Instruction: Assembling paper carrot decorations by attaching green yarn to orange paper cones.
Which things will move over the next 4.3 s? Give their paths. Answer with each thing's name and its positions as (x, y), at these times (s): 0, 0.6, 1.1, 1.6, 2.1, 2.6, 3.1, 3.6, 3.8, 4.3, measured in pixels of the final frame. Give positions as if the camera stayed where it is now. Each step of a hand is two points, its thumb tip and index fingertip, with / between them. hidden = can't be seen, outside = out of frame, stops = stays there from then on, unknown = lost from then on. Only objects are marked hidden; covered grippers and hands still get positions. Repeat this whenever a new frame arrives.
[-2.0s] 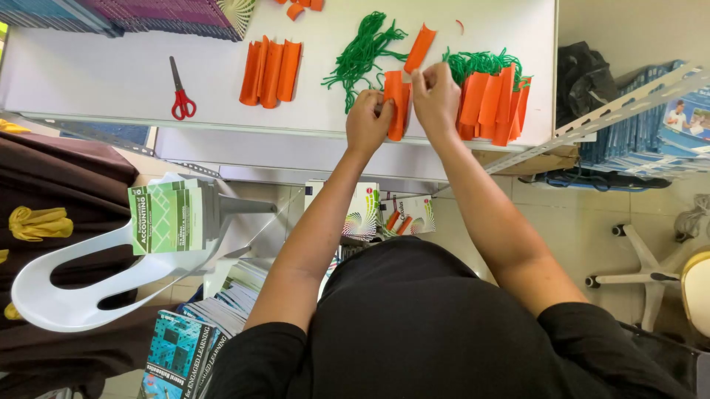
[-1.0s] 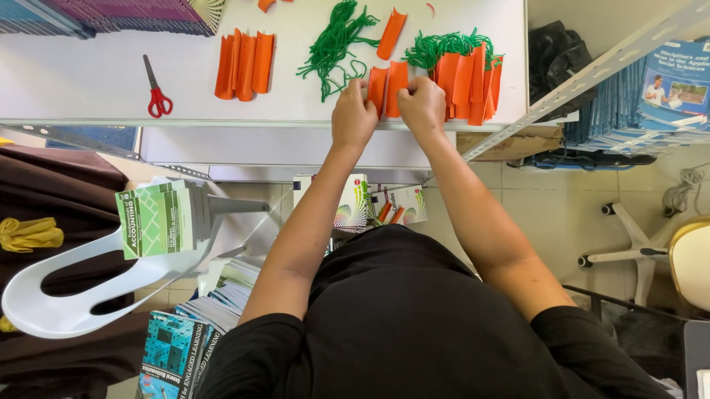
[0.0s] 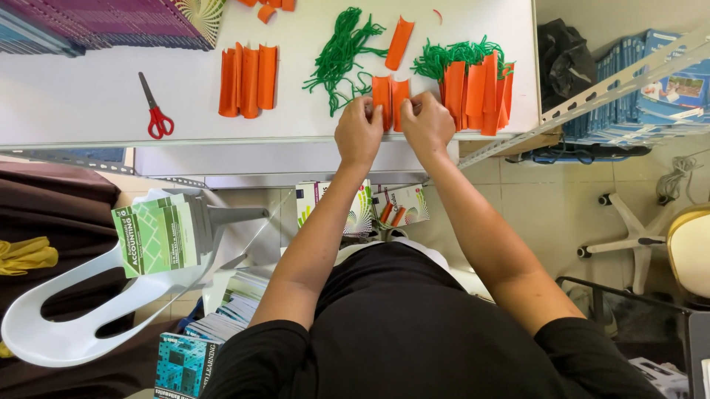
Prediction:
orange paper piece: (401, 104) (401, 97) (406, 102) (396, 125) stops
green yarn strand: hidden hidden (362, 76) (405, 75) (399, 69) (372, 74) (360, 74) (349, 66) (371, 52) (385, 98)
left hand: (379, 106)/(371, 103) (364, 92)/(366, 82) (361, 82)/(359, 81) (394, 72)/(395, 72) (372, 82)/(369, 80) (344, 87)/(348, 90) (340, 49)/(343, 43) (341, 50)/(344, 31) (345, 66)/(349, 45) (351, 49)/(346, 25)
right hand: (407, 101)/(413, 106) (405, 101)/(415, 99) (413, 107)/(419, 103) (402, 80)/(404, 75) (418, 58)/(414, 58) (372, 61)/(369, 66) (360, 75)/(363, 77) (358, 71)/(354, 66) (373, 47)/(374, 45) (387, 91)/(385, 88)

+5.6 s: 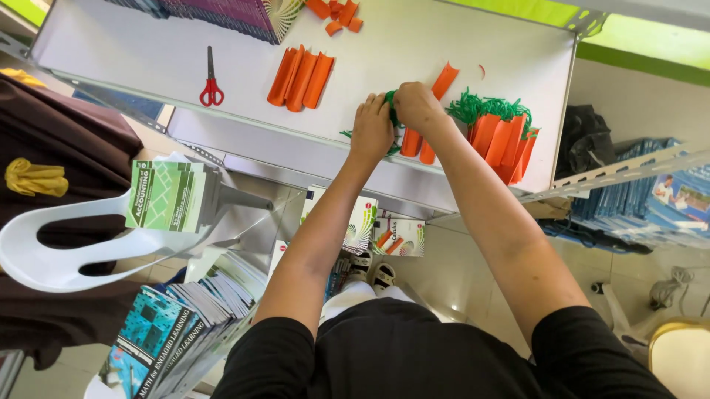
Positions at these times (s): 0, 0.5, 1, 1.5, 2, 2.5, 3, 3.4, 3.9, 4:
pile of green yarn: (389, 115) (409, 175) stops
green yarn strand: hidden (397, 98) (424, 183) (444, 183) (489, 214) (492, 224) (501, 197) (515, 203) (498, 169) (487, 160)
left hand: (386, 116)/(387, 101) (383, 116)/(399, 124) (422, 138)/(425, 139) (435, 134)/(441, 125) (482, 212)/(492, 205) (490, 230)/(494, 225) (492, 191)/(497, 186) (501, 194)/(510, 185) (493, 157)/(489, 157) (484, 154)/(480, 145)
right hand: (400, 101)/(402, 105) (403, 101)/(405, 99) (431, 194)/(433, 190) (451, 222)/(451, 217) (491, 211)/(488, 218) (496, 219)/(494, 227) (519, 201)/(499, 197) (516, 193)/(517, 200) (491, 168)/(492, 168) (481, 165)/(481, 163)

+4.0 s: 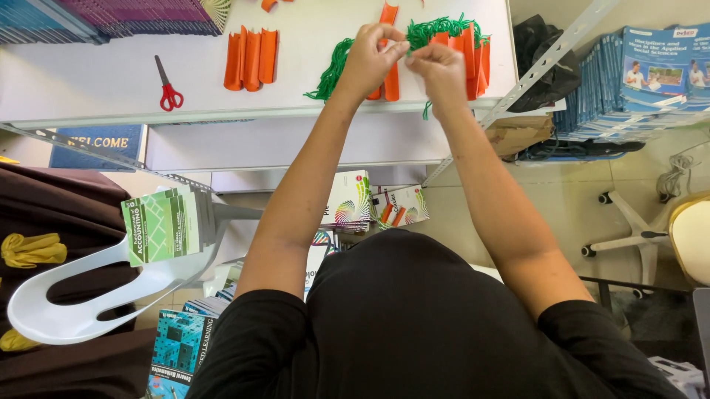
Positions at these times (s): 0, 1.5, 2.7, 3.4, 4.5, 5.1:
orange paper piece: (392, 82) (397, 70) (402, 63) (399, 69) (409, 75) (415, 78)
green yarn strand: (410, 53) (404, 83) (408, 74) (418, 68) (430, 54) (428, 53)
left hand: (405, 46)/(399, 41) (392, 60)/(384, 66) (391, 69)/(399, 62) (395, 62)/(394, 64) (399, 62)/(405, 50) (410, 48)/(415, 44)
right hand: (407, 60)/(407, 59) (400, 81)/(398, 79) (404, 75)/(410, 75) (402, 67)/(403, 63) (418, 48)/(419, 45) (420, 53)/(422, 48)

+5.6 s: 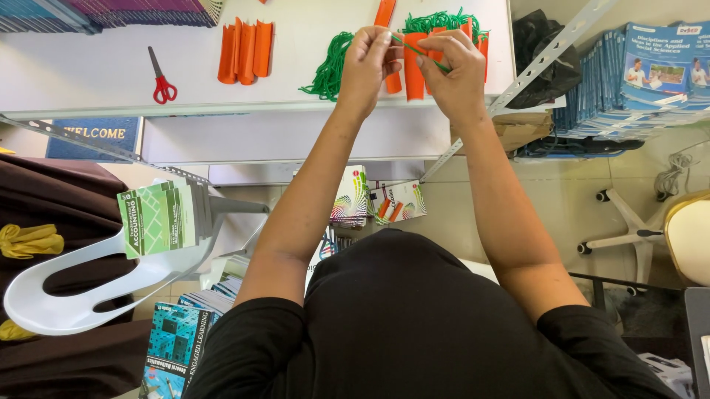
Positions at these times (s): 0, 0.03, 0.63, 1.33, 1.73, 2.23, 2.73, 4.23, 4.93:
orange paper piece: (415, 69) (412, 72) (399, 84) (403, 86) (416, 83) (413, 91) (423, 79) (425, 96) (425, 113)
green yarn strand: (419, 51) (419, 51) (397, 52) (412, 54) (424, 54) (426, 60) (431, 51) (442, 50) (446, 64)
left hand: (385, 34)/(392, 36) (382, 32)/(389, 34) (361, 24)/(370, 24) (403, 41)/(403, 20) (421, 48)/(415, 13) (427, 49)/(423, 6) (425, 45)/outside (440, 47)/outside (444, 69)/(436, 63)
right hand: (420, 59)/(422, 43) (421, 60)/(422, 44) (426, 63)/(420, 59) (428, 58)/(423, 55) (436, 50)/(434, 53) (434, 56)/(431, 57) (446, 40)/(439, 47) (456, 38)/(447, 49) (450, 67)/(448, 70)

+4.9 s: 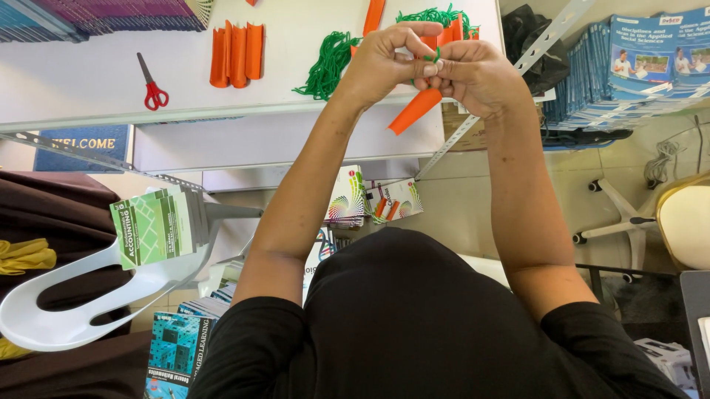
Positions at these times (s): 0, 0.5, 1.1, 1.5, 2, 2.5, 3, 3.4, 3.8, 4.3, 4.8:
orange paper piece: (415, 110) (419, 99) (414, 96) (428, 73) (427, 79) (430, 73) (428, 70) (426, 72) (422, 88) (403, 82) (420, 77)
green yarn strand: (434, 60) (427, 65) (426, 54) (427, 46) (424, 48) (429, 37) (429, 28) (421, 39) (413, 47) (412, 39) (410, 46)
left hand: (432, 65)/(424, 59) (421, 63)/(422, 63) (419, 48)/(432, 10) (420, 44)/(424, 20) (422, 22)/(420, 52) (422, 14)/(423, 30) (402, 6)/(408, 20) (398, 10)/(403, 29) (403, 21)/(407, 29) (380, 17)/(388, 29) (373, 17)/(384, 25)
right hand: (438, 63)/(436, 66) (445, 51)/(438, 60) (433, 51)/(434, 49) (435, 42)/(440, 35) (439, 39)/(438, 34) (441, 38)/(443, 34) (446, 32)/(451, 31) (442, 38)/(446, 35) (435, 45)/(441, 43) (427, 54)/(434, 54) (427, 56)/(436, 57)

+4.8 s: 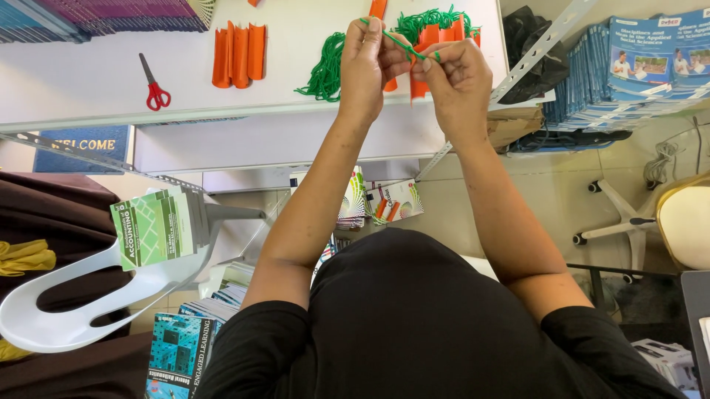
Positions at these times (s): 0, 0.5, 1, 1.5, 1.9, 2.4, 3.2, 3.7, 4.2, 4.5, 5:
orange paper piece: (419, 80) (424, 68) (418, 81) (419, 77) (419, 79) (414, 89) (404, 93) (401, 82) (404, 67) (404, 67) (413, 70)
left hand: (373, 21)/(384, 29) (412, 59)/(393, 14) (406, 61)/(404, 27) (410, 67)/(411, 39) (411, 68)/(412, 40) (411, 59)/(413, 43) (413, 62)/(414, 46) (396, 52)/(407, 44) (390, 48)/(402, 41) (393, 48)/(398, 42) (397, 56)/(409, 48)
right hand: (427, 59)/(436, 61) (440, 48)/(444, 50) (437, 58)/(429, 56) (427, 52)/(433, 49) (429, 53)/(435, 51) (431, 57)/(436, 56) (429, 59)/(426, 48) (427, 62)/(423, 56) (447, 40)/(449, 46) (451, 34)/(451, 40) (443, 25)/(446, 29)

